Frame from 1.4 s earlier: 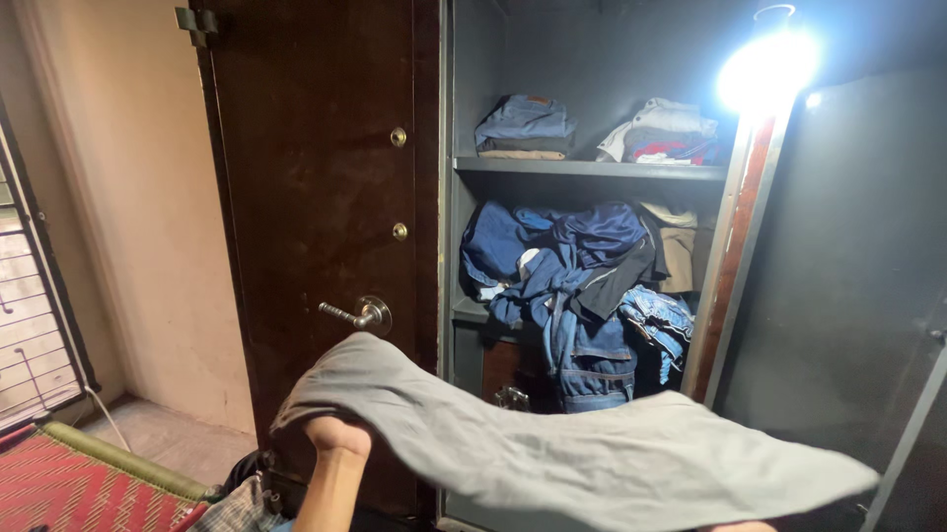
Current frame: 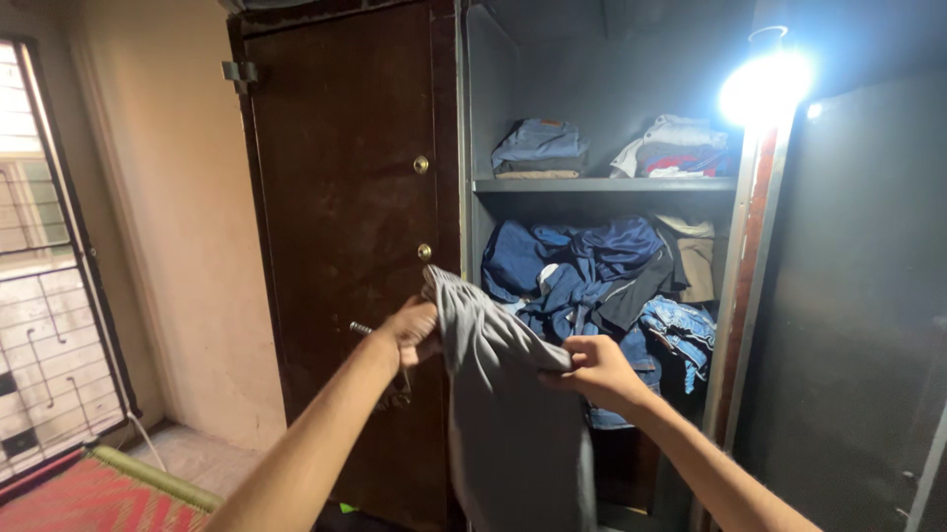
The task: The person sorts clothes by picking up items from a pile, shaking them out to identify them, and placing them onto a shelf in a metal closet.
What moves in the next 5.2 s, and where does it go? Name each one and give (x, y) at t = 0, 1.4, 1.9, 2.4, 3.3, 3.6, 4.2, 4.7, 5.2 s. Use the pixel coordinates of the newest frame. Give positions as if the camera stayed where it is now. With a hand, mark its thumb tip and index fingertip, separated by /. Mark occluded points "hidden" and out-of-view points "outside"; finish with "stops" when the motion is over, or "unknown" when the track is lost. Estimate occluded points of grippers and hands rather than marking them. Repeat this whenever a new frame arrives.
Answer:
grey trousers: (515, 414) (567, 411) (568, 406) (598, 452) (558, 440) (558, 445) (559, 444) (553, 479) (535, 494)
left hand: (463, 307)/(471, 306) (536, 383)/(534, 371) (525, 385)/(526, 398) (548, 423)/(565, 424) (508, 362)/(512, 380) (513, 351)/(527, 382) (504, 369)/(522, 380) (525, 418)/(537, 424) (506, 402)/(511, 417)
right hand: (547, 380)/(550, 370) (576, 309)/(572, 298) (605, 300)/(604, 290) (630, 362)/(602, 398) (621, 366)/(605, 372) (605, 377)/(599, 363) (611, 369)/(600, 378) (609, 392)/(594, 400) (601, 416)/(587, 419)

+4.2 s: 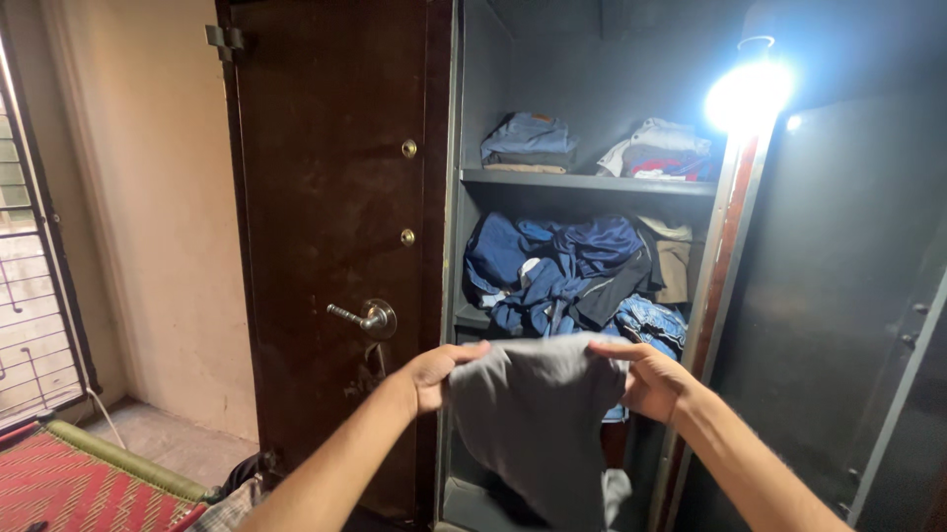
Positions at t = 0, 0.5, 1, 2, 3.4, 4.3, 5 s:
grey trousers: (539, 417) (532, 450) (514, 464) (522, 476) (516, 409) (454, 419) (463, 385)
left hand: (487, 344)/(505, 355) (507, 392)/(517, 398) (488, 376)/(492, 391) (465, 411)/(457, 395) (443, 332)/(464, 351) (460, 428)/(493, 437) (456, 334)/(481, 339)
right hand: (592, 346)/(582, 355) (590, 367)/(575, 375) (581, 390)/(567, 394) (576, 395)/(572, 379) (591, 324)/(580, 318) (473, 443)/(471, 418) (568, 432)/(530, 412)

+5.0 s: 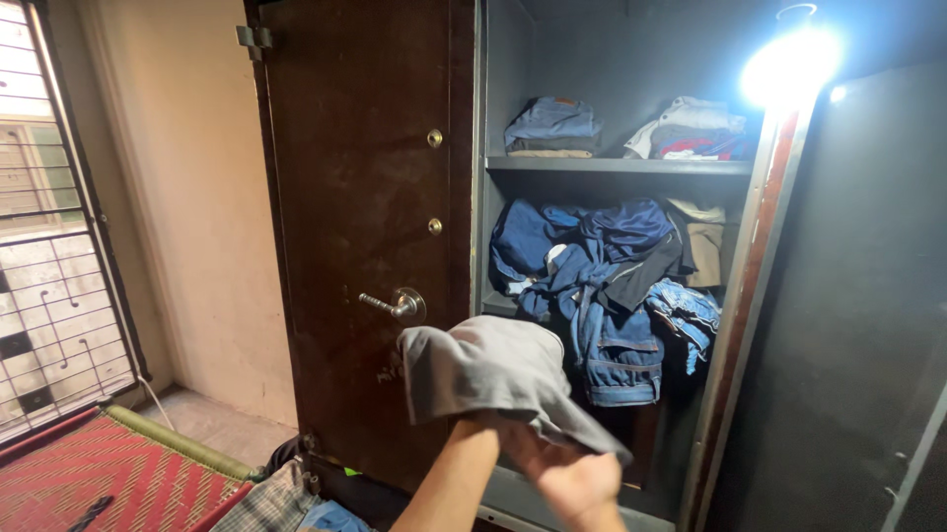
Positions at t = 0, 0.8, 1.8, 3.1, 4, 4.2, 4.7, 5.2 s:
grey trousers: (496, 377) (552, 422) (571, 433) (583, 281) (661, 144) (673, 135) (723, 139) (721, 147)
left hand: (488, 325)/(513, 331) (474, 354)/(494, 355) (557, 367)/(592, 413) (550, 277)/(563, 254) (634, 137)/(625, 114) (649, 122)/(652, 106) (692, 133)/(676, 137) (680, 136)/(661, 122)
right hand: (603, 426)/(563, 405) (667, 391)/(642, 374) (601, 431)/(597, 418) (625, 285)/(644, 253) (700, 128)/(713, 127) (725, 116)/(746, 116) (756, 135)/(782, 137) (765, 118)/(772, 129)

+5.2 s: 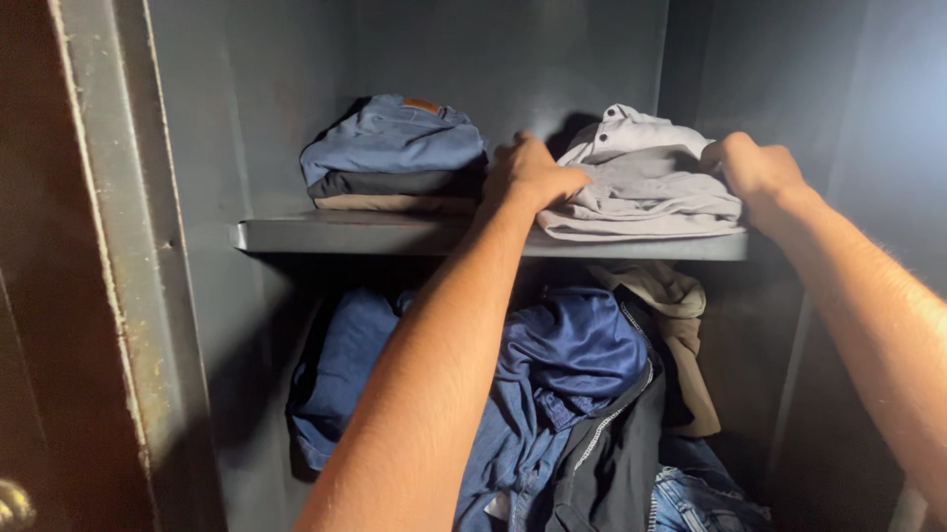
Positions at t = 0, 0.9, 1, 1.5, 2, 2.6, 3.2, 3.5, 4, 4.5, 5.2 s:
grey trousers: (644, 199) (641, 233) (638, 236) (637, 231) (638, 238) (650, 248) hidden hidden hidden hidden hidden
left hand: (582, 179)/(545, 151) (596, 207)/(592, 210) (598, 205)/(585, 206) (590, 188)/(592, 207) (611, 193)/(604, 195) (575, 181)/(575, 156) outside/(453, 334) outside unknown
right hand: (710, 156)/(710, 171) (647, 184)/(671, 164) (637, 170)/(659, 159) (620, 198)/(638, 195) (605, 174)/(624, 175) (603, 171)/(605, 117) (530, 505)/(533, 381) outside unknown

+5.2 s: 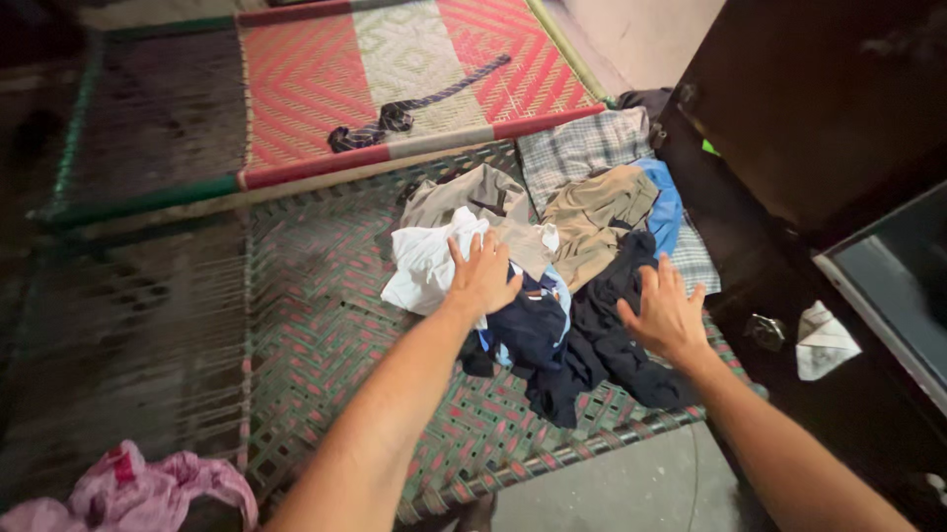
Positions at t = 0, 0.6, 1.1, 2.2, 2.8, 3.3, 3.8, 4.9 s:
navy T-shirt with white lettering: (530, 328) (530, 328) (530, 328) (558, 289) (652, 234) (780, 260) outside outside
left hand: (518, 280)/(501, 248) (524, 316)/(529, 289) (511, 340)/(522, 300) (569, 268)/(554, 244) (645, 195)/(646, 182) (649, 232)/(651, 222) outside outside
right hand: (620, 306)/(646, 270) (554, 335)/(561, 300) (531, 342)/(533, 307) (601, 274)/(586, 258) (769, 212)/(791, 203) outside outside unknown

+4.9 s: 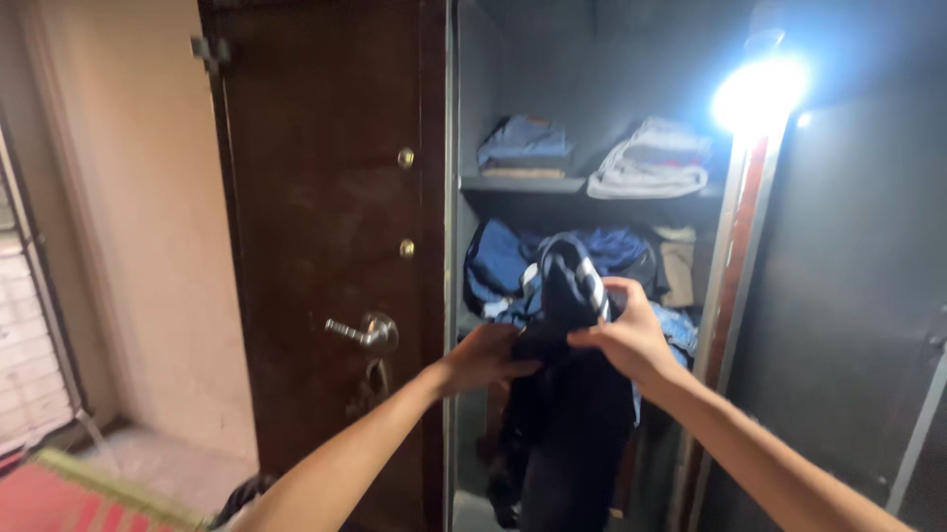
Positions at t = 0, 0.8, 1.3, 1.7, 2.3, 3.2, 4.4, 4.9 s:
navy T-shirt with white lettering: (570, 392) (505, 401) (545, 438) (557, 390) (586, 405) (551, 378) (588, 373) (585, 364)
left hand: (536, 372)/(536, 351) (487, 280)/(496, 309) (527, 448)/(543, 427) (545, 313)/(565, 325) (539, 387)/(541, 367) (482, 324)/(490, 334) (478, 346)/(493, 312) (496, 312)/(503, 355)
right hand: (570, 336)/(596, 287) (551, 408)/(551, 341) (584, 365)/(588, 371) (582, 381)/(584, 292) (578, 340)/(573, 326) (602, 301)/(591, 326) (666, 282)/(678, 302) (622, 300)/(632, 301)

